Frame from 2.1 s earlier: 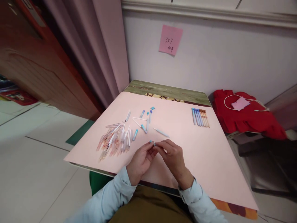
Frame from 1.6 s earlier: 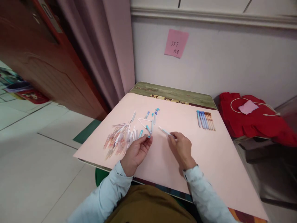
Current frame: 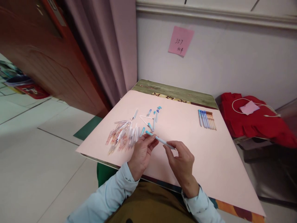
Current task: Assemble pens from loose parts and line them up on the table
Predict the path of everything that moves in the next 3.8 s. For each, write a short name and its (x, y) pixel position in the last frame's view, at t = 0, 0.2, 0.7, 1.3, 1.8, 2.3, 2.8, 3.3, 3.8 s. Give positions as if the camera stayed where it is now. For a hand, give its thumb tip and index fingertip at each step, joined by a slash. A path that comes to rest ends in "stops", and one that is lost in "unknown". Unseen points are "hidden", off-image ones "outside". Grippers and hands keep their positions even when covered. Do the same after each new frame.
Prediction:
left hand: (156, 136)/(153, 134) (157, 136)/(153, 134) (157, 135)/(157, 136) (157, 135)/(157, 136) (157, 135)/(156, 136) (157, 137)/(158, 138) (157, 136)/(158, 138) (159, 138)/(160, 139) (160, 138)/(160, 141)
right hand: (167, 146)/(168, 144) (168, 144)/(168, 147) (167, 143)/(167, 145) (167, 148)/(166, 149) (166, 148)/(166, 150) (164, 148)/(163, 150) (161, 148)/(159, 149) stops

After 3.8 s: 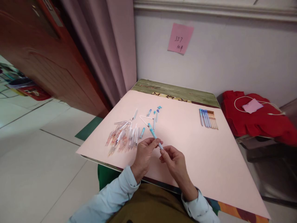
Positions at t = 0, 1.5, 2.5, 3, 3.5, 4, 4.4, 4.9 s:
teal pen upper section: (153, 133) (142, 115) (155, 115) (155, 116) (156, 116) (157, 117) (151, 114) (160, 118)
pale blue pen barrel with refill: (160, 146) (138, 131) (149, 130) (149, 132) (150, 134) (149, 134) (154, 132) (163, 132)
small blue pen topper: (157, 111) hidden (159, 107) (158, 109) (158, 110) (159, 111) (150, 107) (159, 111)
left hand: (159, 139)/(160, 142) (143, 118)/(144, 121) (155, 120)/(155, 123) (154, 121)/(155, 125) (155, 121)/(158, 126) (156, 121)/(158, 126) (154, 119)/(154, 121) (164, 123)/(163, 123)
right hand: (161, 151)/(161, 150) (153, 110)/(155, 112) (160, 106)/(158, 105) (160, 108)/(157, 107) (160, 110)/(158, 109) (160, 110)/(158, 110) (164, 114)/(163, 116) (164, 135)/(164, 137)

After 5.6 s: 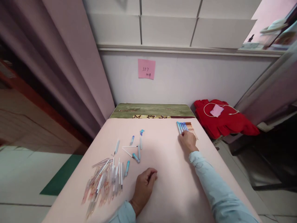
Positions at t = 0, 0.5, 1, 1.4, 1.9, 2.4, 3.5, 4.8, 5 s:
left hand: (157, 174)/(158, 175) (156, 174)/(158, 176) (156, 176)/(158, 176) (155, 177)/(159, 178) (155, 179)/(159, 179) (156, 178)/(159, 178) (140, 175)/(148, 179) (148, 172)/(149, 176) (149, 174)/(148, 175)
right hand: (182, 135)/(182, 136) (182, 135)/(183, 135) (175, 136)/(176, 139) (156, 157)/(156, 161) (155, 158)/(156, 163) (155, 158)/(156, 162) (139, 164)/(142, 164) (116, 155)/(116, 156) (111, 157)/(113, 154)

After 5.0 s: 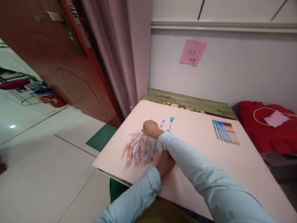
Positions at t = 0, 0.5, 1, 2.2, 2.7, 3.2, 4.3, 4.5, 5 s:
blue pen upper section: hidden hidden hidden (175, 144) (175, 146) (176, 156) (171, 143) (174, 143) (179, 147)
right hand: (144, 129)/(145, 128) (144, 131)/(143, 127) (153, 127)/(152, 126) (181, 149)/(181, 150) (179, 153)/(181, 152) (169, 135)/(168, 135) (184, 136)/(183, 135) (189, 150)/(188, 148) (188, 153)/(186, 152)

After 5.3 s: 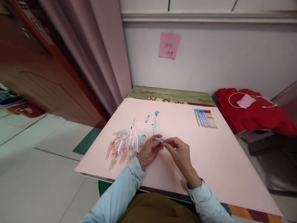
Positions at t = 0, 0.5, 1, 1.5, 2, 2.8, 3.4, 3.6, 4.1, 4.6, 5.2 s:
blue pen upper section: (159, 140) (158, 140) (158, 140) (158, 146) (158, 146) (158, 138) (161, 136) (162, 136) (163, 133) (162, 141) (160, 142)
white pen refill: (146, 124) (146, 124) (146, 124) (145, 124) (149, 127) (177, 151) (184, 156) (183, 158) (197, 149) (190, 152) (186, 153)
pale blue pen barrel: (154, 129) (154, 129) (154, 129) hidden hidden hidden (176, 154) (175, 153) (191, 139) (181, 142) (177, 142)
left hand: (160, 140)/(161, 136) (158, 140)/(159, 138) (158, 140)/(159, 138) (159, 145)/(160, 143) (159, 145)/(160, 143) (158, 140)/(157, 136) (161, 137)/(159, 135) (164, 137)/(161, 133) (163, 134)/(163, 133) (163, 140)/(163, 139) (162, 140)/(163, 138)
right hand: (164, 143)/(164, 143) (162, 144)/(164, 144) (163, 140)/(164, 143) (152, 125)/(152, 124) (153, 126)/(154, 127) (165, 143)/(166, 138) (181, 151)/(173, 148) (184, 152)/(176, 150) (190, 144)/(191, 145) (184, 147)/(184, 148) (180, 146)/(181, 143)

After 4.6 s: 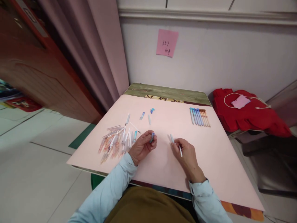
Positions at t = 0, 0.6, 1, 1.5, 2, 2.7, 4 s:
blue pen upper section: (152, 137) (152, 138) (151, 141) (150, 142) (146, 142) (146, 139) (153, 146)
white pen refill: (180, 149) (176, 150) (166, 133) (161, 134) stops
left hand: (153, 136)/(153, 136) (152, 136)/(154, 135) (150, 140)/(152, 138) (149, 140)/(150, 138) (142, 140)/(145, 138) (143, 137)/(145, 135) (153, 144)/(155, 143)
right hand: (174, 144)/(175, 145) (172, 143)/(172, 140) (173, 137)/(172, 135) (149, 119)/(148, 120) (130, 111)/(129, 112) (146, 119)/(146, 120) (156, 145)/(155, 141)

